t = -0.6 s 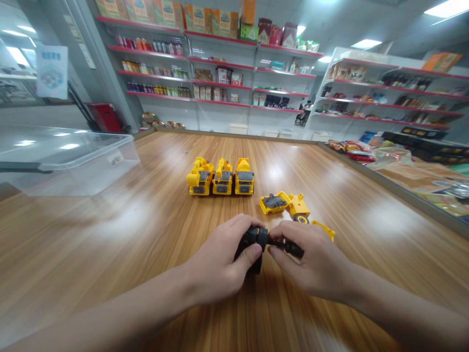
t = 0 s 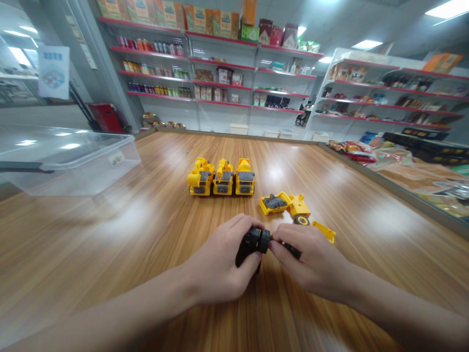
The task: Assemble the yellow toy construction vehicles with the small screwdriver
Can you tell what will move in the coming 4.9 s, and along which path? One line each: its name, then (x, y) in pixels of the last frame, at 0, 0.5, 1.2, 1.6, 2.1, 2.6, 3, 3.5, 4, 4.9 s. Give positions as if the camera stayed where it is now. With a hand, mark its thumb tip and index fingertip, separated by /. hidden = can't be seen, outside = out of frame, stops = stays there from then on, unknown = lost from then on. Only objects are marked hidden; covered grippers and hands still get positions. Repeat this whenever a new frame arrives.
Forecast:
black toy truck chassis: (248, 248) (247, 249) (247, 256) (246, 264) (246, 268) (244, 273) (247, 269) (250, 266) (235, 233) (266, 271)
small black screwdriver: (289, 249) (289, 248) (285, 251) (287, 250) (288, 255) (290, 253) (291, 256) (300, 264) (284, 248) (298, 223)
black wheel with yellow hub: (302, 221) (302, 221) (302, 221) (302, 221) (302, 221) (302, 221) (302, 221) (302, 221) (302, 221) (297, 232)
left hand: (259, 255)/(268, 236) (258, 256)/(268, 235) (260, 258)/(268, 234) (259, 259)/(268, 235) (258, 251)/(267, 233) (260, 250)/(275, 242) (260, 260)/(281, 245) (256, 267)/(294, 248) (242, 214)/(245, 206) (266, 252)/(264, 264)
right hand: (274, 247)/(284, 259) (274, 249)/(274, 249) (270, 249)/(272, 259) (270, 246)/(276, 262) (273, 256)/(276, 261) (271, 254)/(275, 265) (270, 254)/(282, 273) (274, 255)/(278, 267) (275, 251)/(280, 260) (296, 225)/(298, 227)

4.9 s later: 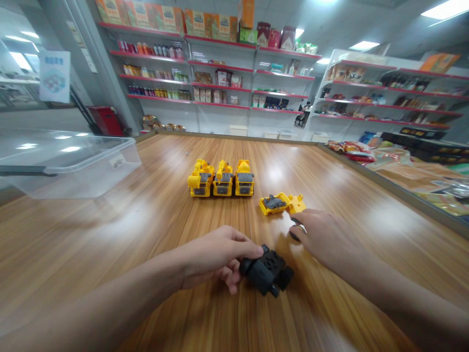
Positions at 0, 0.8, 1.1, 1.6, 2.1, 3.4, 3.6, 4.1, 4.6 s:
black toy truck chassis: (265, 270) (250, 234) (250, 233) (251, 232) (237, 221) (245, 230) (251, 234) stops
small black screwdriver: (298, 223) (286, 244) (286, 240) (285, 233) (279, 255) (292, 239) (299, 233) (292, 241) (296, 246)
black wheel with yellow hub: (296, 232) (279, 249) (268, 242) (265, 239) (240, 224) (254, 235) (264, 243) stops
small gray screw: hidden hidden hidden (268, 264) (268, 264) (267, 237) (271, 232) (268, 245) (267, 243)
left hand: (265, 252)/(264, 264) (249, 233)/(241, 220) (249, 232)/(242, 221) (249, 234)/(243, 220) (231, 222)/(236, 221) (238, 229)/(248, 222) (244, 234)/(255, 225) (250, 236)/(260, 226) (247, 233)/(258, 224)
right hand: (296, 225)/(297, 226) (276, 252)/(279, 253) (270, 240)/(264, 242) (267, 238)/(264, 237) (261, 277)/(262, 261) (272, 239)/(269, 237) (277, 235)/(275, 229) (266, 252)/(273, 238) (277, 246)/(279, 250)

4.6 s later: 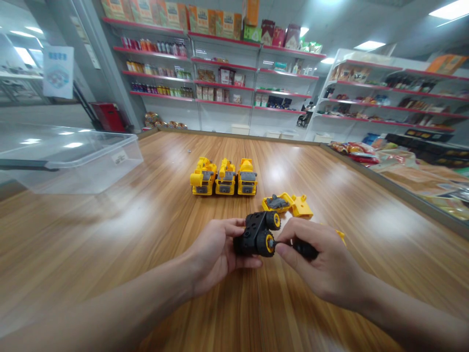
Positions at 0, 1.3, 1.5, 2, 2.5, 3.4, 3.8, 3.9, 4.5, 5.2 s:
black toy truck chassis: (254, 234) (256, 222) (255, 224) (257, 220) (260, 223) (256, 227) (254, 226) (255, 227) (254, 229) (257, 230)
black wheel with yellow hub: (267, 243) (272, 238) (272, 239) (273, 237) (273, 240) (270, 247) (267, 253) (268, 253) (267, 249) (268, 250)
small gray screw: (271, 243) (279, 238) (279, 240) hidden hidden hidden hidden hidden hidden hidden
left hand: (250, 233)/(261, 224) (260, 232)/(266, 213) (264, 238)/(268, 213) (270, 243)/(268, 213) (272, 240)/(266, 211) (278, 253)/(269, 228) (276, 240)/(267, 229) (276, 243)/(266, 228) (272, 232)/(266, 232) (266, 226)/(264, 229)
right hand: (281, 247)/(283, 252) (288, 244)/(287, 247) (288, 245)/(285, 249) (286, 243)/(287, 252) (283, 246)/(284, 246) (276, 246)/(285, 273) (278, 254)/(286, 269) (276, 254)/(289, 273) (278, 257)/(281, 264) (277, 254)/(280, 263)

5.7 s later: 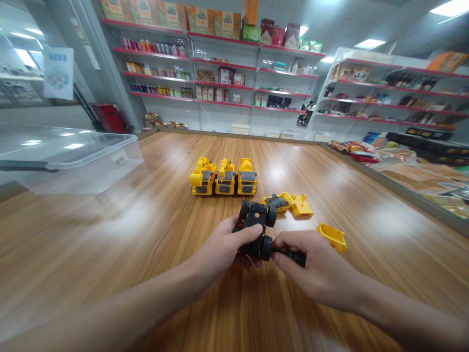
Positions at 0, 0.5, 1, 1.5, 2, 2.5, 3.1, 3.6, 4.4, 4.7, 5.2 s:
black toy truck chassis: (254, 229) (256, 230) (257, 229) (259, 241) (267, 242) (253, 242) (242, 223) (222, 222) stops
small black screwdriver: (294, 256) (293, 258) (293, 257) (317, 202) (314, 224) (318, 203) (291, 207) (314, 204) (286, 224) (263, 225) (282, 235)
yellow toy truck cab: (333, 238) (333, 238) (333, 238) (333, 238) (333, 238) (333, 238) (333, 238) (333, 238) (285, 277) (309, 313) (268, 265)
gray cab interior piece: (277, 202) (277, 202) (277, 202) (277, 202) (277, 202) (277, 202) (279, 205) (275, 207) (247, 219) (247, 219) (270, 234)
left hand: (263, 225)/(263, 229) (263, 227)/(262, 230) (264, 229)/(264, 226) (265, 239)/(259, 240) (259, 264)/(263, 228) (233, 248)/(257, 227) (239, 248)/(252, 252) (253, 252)/(265, 248) (273, 291)/(280, 265) (278, 325)/(306, 294) (273, 281)/(272, 273)
right hand: (277, 256)/(283, 268) (276, 258)/(288, 280) (274, 258)/(286, 281) (308, 203)/(307, 211) (300, 228)/(310, 234) (307, 204)/(305, 202) (283, 211)/(282, 203) (298, 207)/(299, 210) (271, 225)/(264, 223) (257, 232)/(251, 224) (275, 239)/(271, 237)

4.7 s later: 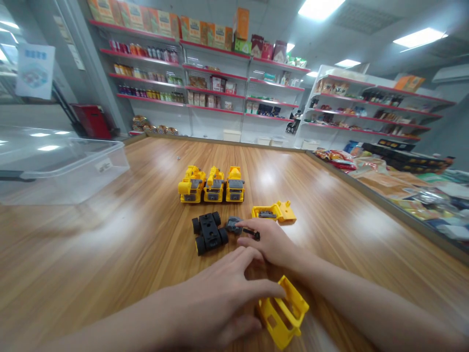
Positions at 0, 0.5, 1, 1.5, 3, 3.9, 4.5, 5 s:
small black screwdriver: (250, 232) (267, 241) (277, 239) (278, 246) (279, 241) (281, 245) (280, 233) (283, 240)
yellow toy truck cab: (283, 311) (252, 270) (235, 232) (247, 238) (240, 243) (242, 245) (242, 227) (250, 237)
gray cab interior piece: (234, 226) (256, 240) (259, 239) (261, 234) (253, 241) (252, 241) (262, 226) (268, 238)
left hand: (260, 327)/(286, 296) (257, 285)/(256, 278) (237, 224)/(235, 238) (246, 230)/(248, 240) (237, 224)/(248, 248) (240, 228)/(250, 255) (245, 233)/(236, 233) (238, 239)/(253, 245)
right hand: (243, 239)/(238, 231) (261, 245)/(257, 243) (260, 242)/(255, 236) (263, 227)/(257, 231) (262, 250)/(255, 236) (264, 245)/(258, 246) (265, 225)/(263, 221) (268, 225)/(264, 226)

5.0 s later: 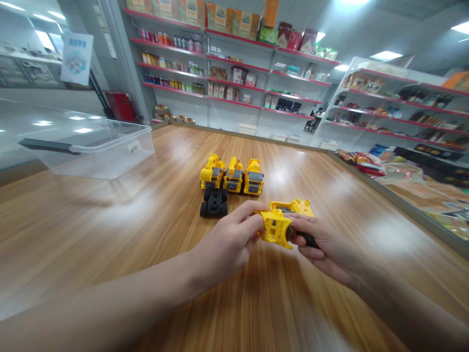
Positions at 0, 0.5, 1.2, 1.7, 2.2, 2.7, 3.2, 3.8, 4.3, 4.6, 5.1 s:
small black screwdriver: (306, 238) (305, 243) (304, 235) (309, 240) (314, 230) (306, 238) (290, 237) (307, 219) (302, 217) (296, 222) (295, 235)
yellow toy truck cab: (276, 229) (274, 230) (262, 224) (260, 217) (267, 228) (276, 234) (266, 236) (258, 227) (262, 240) (262, 241) (265, 252)
gray cab interior piece: (290, 233) (287, 230) (283, 227) (278, 233) (285, 229) (280, 232) (271, 234) (264, 227) (268, 241) (268, 242) (270, 255)
yellow dump bed with hinged base: (291, 208) (291, 208) (291, 208) (291, 208) (291, 208) (291, 208) (291, 208) (291, 208) (291, 210) (291, 214) (291, 233)
left hand: (260, 230)/(275, 237) (272, 239)/(271, 235) (266, 232)/(275, 219) (261, 217)/(277, 222) (261, 218)/(278, 233) (278, 234)/(280, 224) (277, 260)/(263, 207) (253, 237)/(265, 221) (252, 247)/(270, 238) (249, 248)/(272, 237) (252, 258)/(276, 242)
right hand: (291, 220)/(284, 221) (288, 221)/(281, 218) (289, 220)/(287, 219) (290, 238)/(281, 229) (291, 235)/(293, 228) (282, 242)/(287, 241) (279, 246)/(267, 236) (297, 224)/(289, 209) (296, 219)/(285, 206) (292, 225)/(281, 220) (288, 235)/(278, 231)

